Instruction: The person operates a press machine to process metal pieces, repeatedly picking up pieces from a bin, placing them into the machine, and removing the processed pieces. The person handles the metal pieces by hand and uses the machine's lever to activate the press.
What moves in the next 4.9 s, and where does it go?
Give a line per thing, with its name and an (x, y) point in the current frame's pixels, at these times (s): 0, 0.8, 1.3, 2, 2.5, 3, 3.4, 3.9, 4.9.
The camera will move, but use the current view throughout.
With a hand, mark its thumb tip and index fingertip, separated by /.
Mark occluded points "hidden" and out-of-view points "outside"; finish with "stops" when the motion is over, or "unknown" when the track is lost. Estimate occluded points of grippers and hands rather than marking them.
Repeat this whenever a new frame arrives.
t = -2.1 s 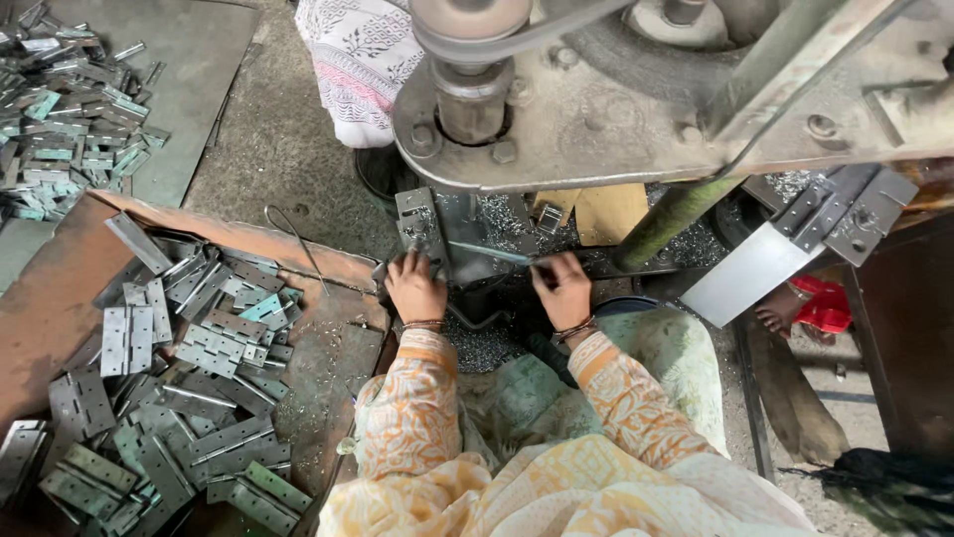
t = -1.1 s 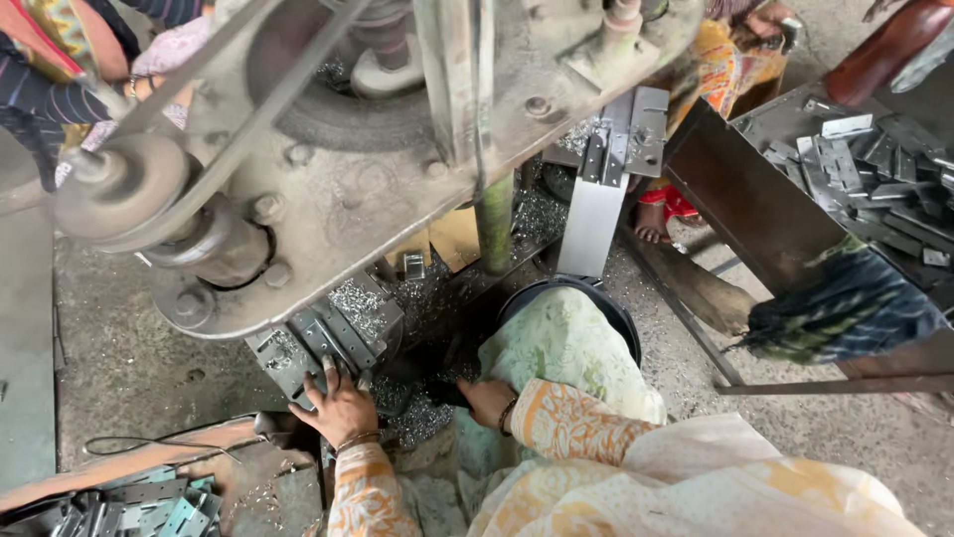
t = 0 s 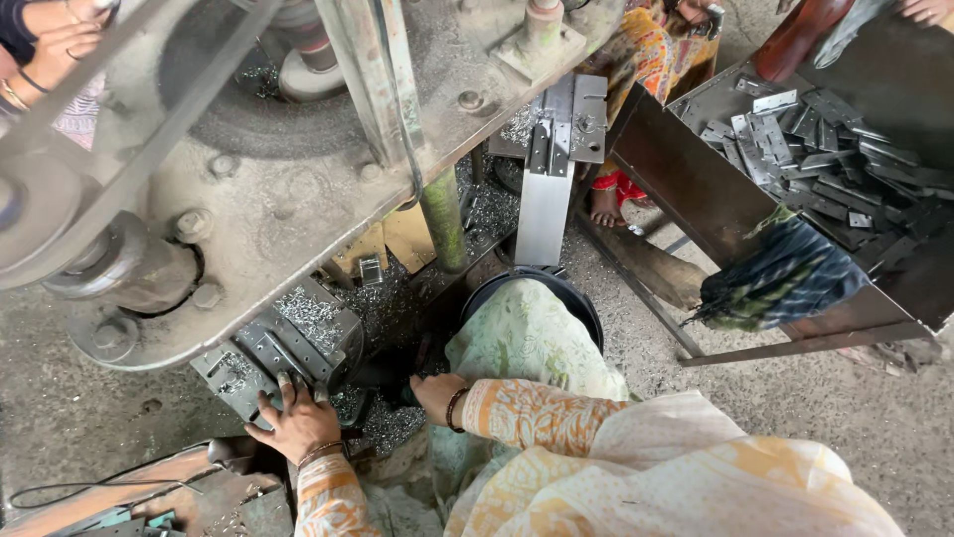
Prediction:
press lever with dark wrapped grip: (396, 391) (414, 390) (419, 387) (418, 384) (415, 388) (409, 380) (421, 385) (423, 390) (422, 393)
grey steel hinge: (283, 355) (296, 342) (293, 338) (280, 347) (280, 337) (283, 335) (287, 328) (282, 322) (279, 308)
left hand: (318, 386)/(302, 383) (330, 379)/(313, 367) (327, 373)/(309, 365) (321, 378)/(303, 361) (305, 367)/(295, 356) (315, 365)/(298, 349) (311, 355)/(292, 342) (294, 350)/(279, 335) outside
right hand: (436, 402)/(423, 380) (440, 406)/(436, 383) (445, 398)/(437, 374) (444, 391)/(433, 378) (445, 401)/(438, 386) (438, 390)/(433, 375) (445, 398)/(436, 372) stops

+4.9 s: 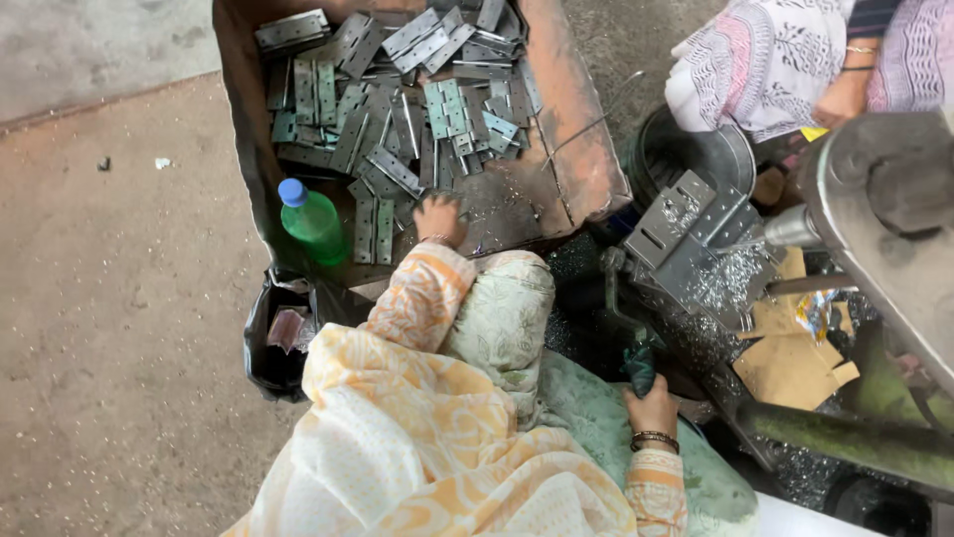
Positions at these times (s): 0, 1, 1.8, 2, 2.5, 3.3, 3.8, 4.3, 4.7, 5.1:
dark steel hinge: hidden (484, 192) (690, 263) (683, 261) (709, 236) (700, 249) (712, 236) stops
left hand: (465, 221)/(458, 200) (472, 184)/(462, 161) (662, 307)/(681, 276) (655, 294)/(671, 277) (666, 276)/(678, 268) (661, 294)/(668, 271) (677, 264)/(669, 256) (674, 272)/(669, 260) (675, 274)/(672, 263) (681, 273)/(675, 264)

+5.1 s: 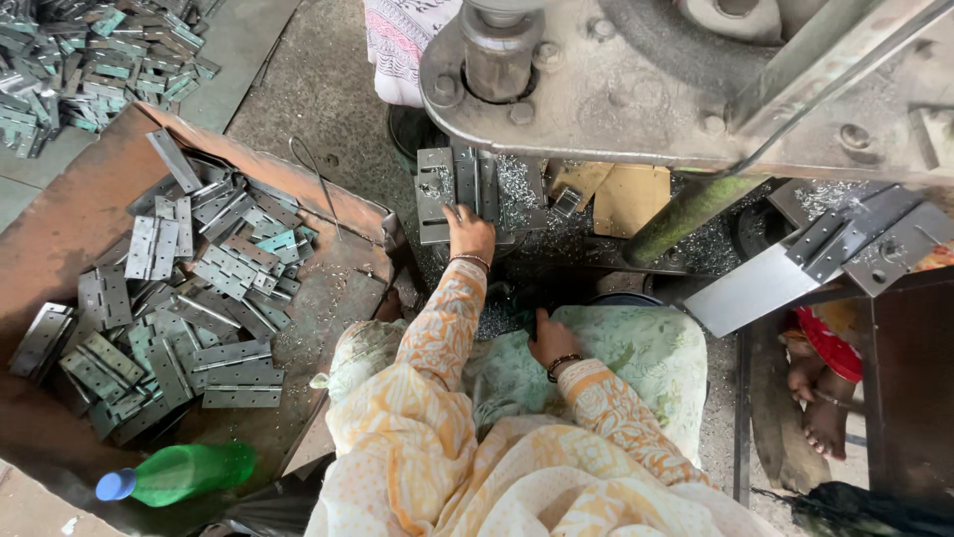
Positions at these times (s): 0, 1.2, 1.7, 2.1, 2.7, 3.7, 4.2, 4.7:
press lever with dark wrapped grip: (528, 321) (527, 327) (522, 328) (525, 324) (529, 322) (523, 297) (526, 301) (543, 323)
dark steel hinge: (477, 188) (475, 194) (475, 187) (475, 185) (478, 186) (472, 212) (483, 204) (494, 245)
left hand: (487, 231)/(479, 228) (485, 244)/(471, 238) (482, 234)/(469, 217) (475, 232)/(466, 211) (468, 211)/(463, 189) (464, 272)/(463, 249) (467, 256)/(469, 237) (445, 254)/(449, 245)
right hand: (532, 340)/(539, 315) (530, 345)/(540, 314) (529, 350)/(537, 320) (532, 345)/(537, 320) (532, 349)/(540, 319) (538, 327)/(539, 303) (527, 328)/(540, 305) (535, 275)/(536, 262)

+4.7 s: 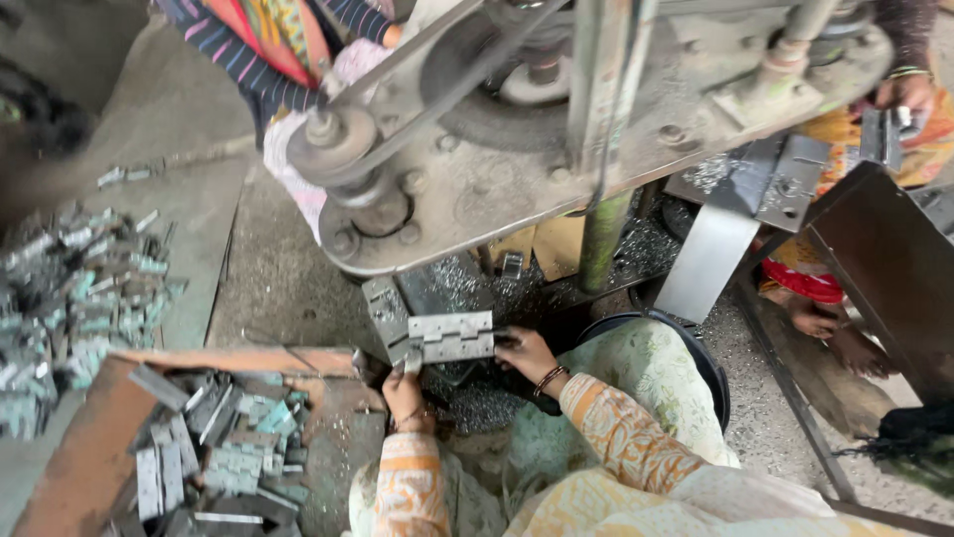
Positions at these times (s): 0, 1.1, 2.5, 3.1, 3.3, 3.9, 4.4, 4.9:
dark steel hinge: (452, 337) (428, 321) (429, 312) (426, 306) (426, 307) (424, 299) stops
left hand: (413, 365)/(414, 354) (442, 368)/(432, 346) (455, 348)/(435, 338) (448, 351)/(435, 344) (444, 349)/(431, 336) (442, 343)/(429, 330) (435, 339)/(422, 318) (425, 323)/(413, 312)
right hand: (497, 348)/(495, 336) (466, 362)/(444, 344) (523, 407)/(526, 383) (532, 410)/(532, 387) (528, 403)/(530, 379) (531, 408)/(531, 382) (533, 414)/(531, 384) (524, 410)/(523, 383)

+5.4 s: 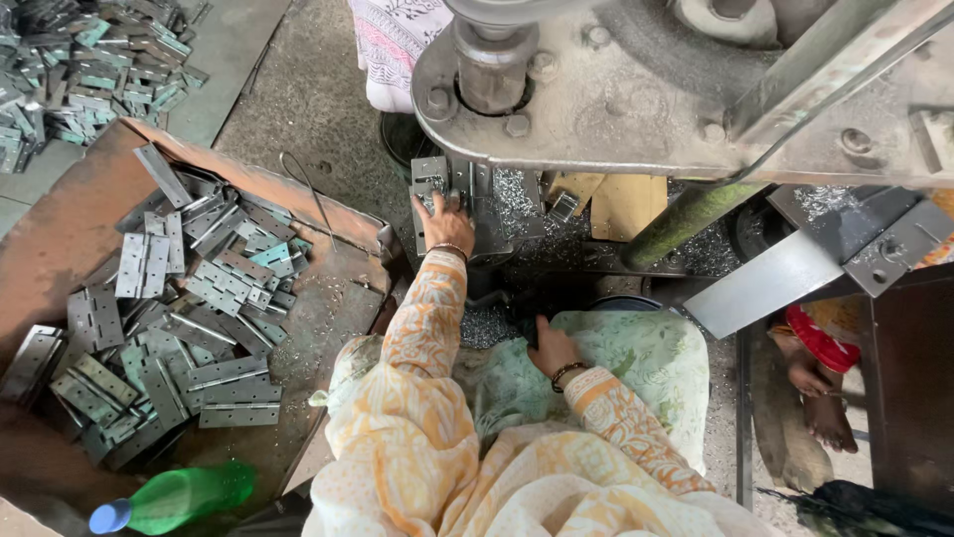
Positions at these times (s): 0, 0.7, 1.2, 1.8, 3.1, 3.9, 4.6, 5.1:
greenish-grey steel hinge: (240, 406) (240, 406) (240, 406) (240, 406) (244, 390) (478, 251) (484, 259) (477, 221)
left hand: (466, 222)/(458, 214) (468, 221)/(461, 212) (462, 235)/(454, 229) (321, 312)/(306, 301) (258, 390)/(211, 401) (466, 276)/(451, 249) (482, 301)/(482, 280) (473, 263)/(471, 252)

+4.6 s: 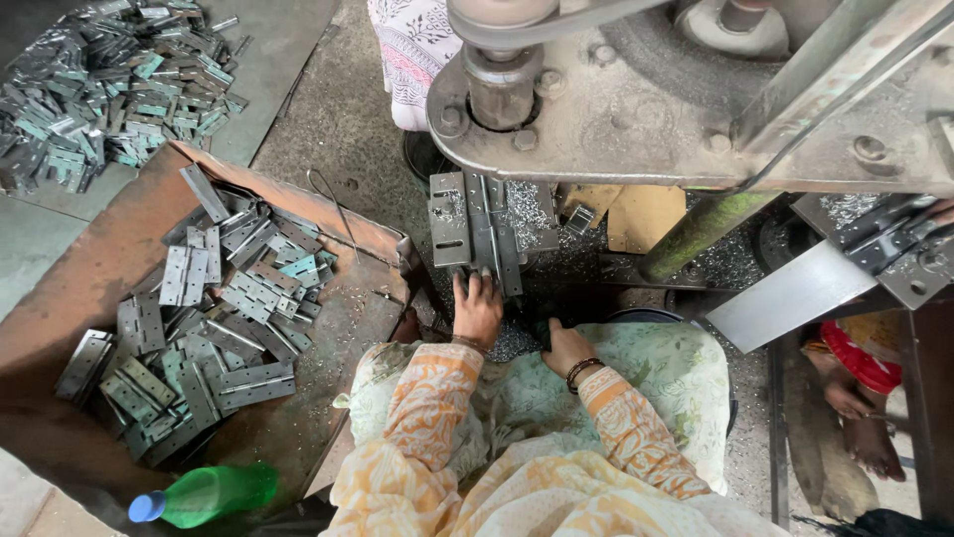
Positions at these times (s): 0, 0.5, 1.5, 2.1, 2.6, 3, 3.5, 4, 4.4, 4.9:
greenish-grey steel hinge: (496, 261) (491, 225) (489, 223) (489, 221) (484, 209) stops
left hand: (494, 302)/(494, 281) (485, 264)/(484, 254) (485, 262)/(485, 250) (497, 269)/(486, 256) (483, 249)/(474, 253) (488, 251)/(478, 253) (487, 247)/(480, 248) (495, 256)/(491, 248) (495, 248)/(492, 246) (500, 255)/(490, 251)

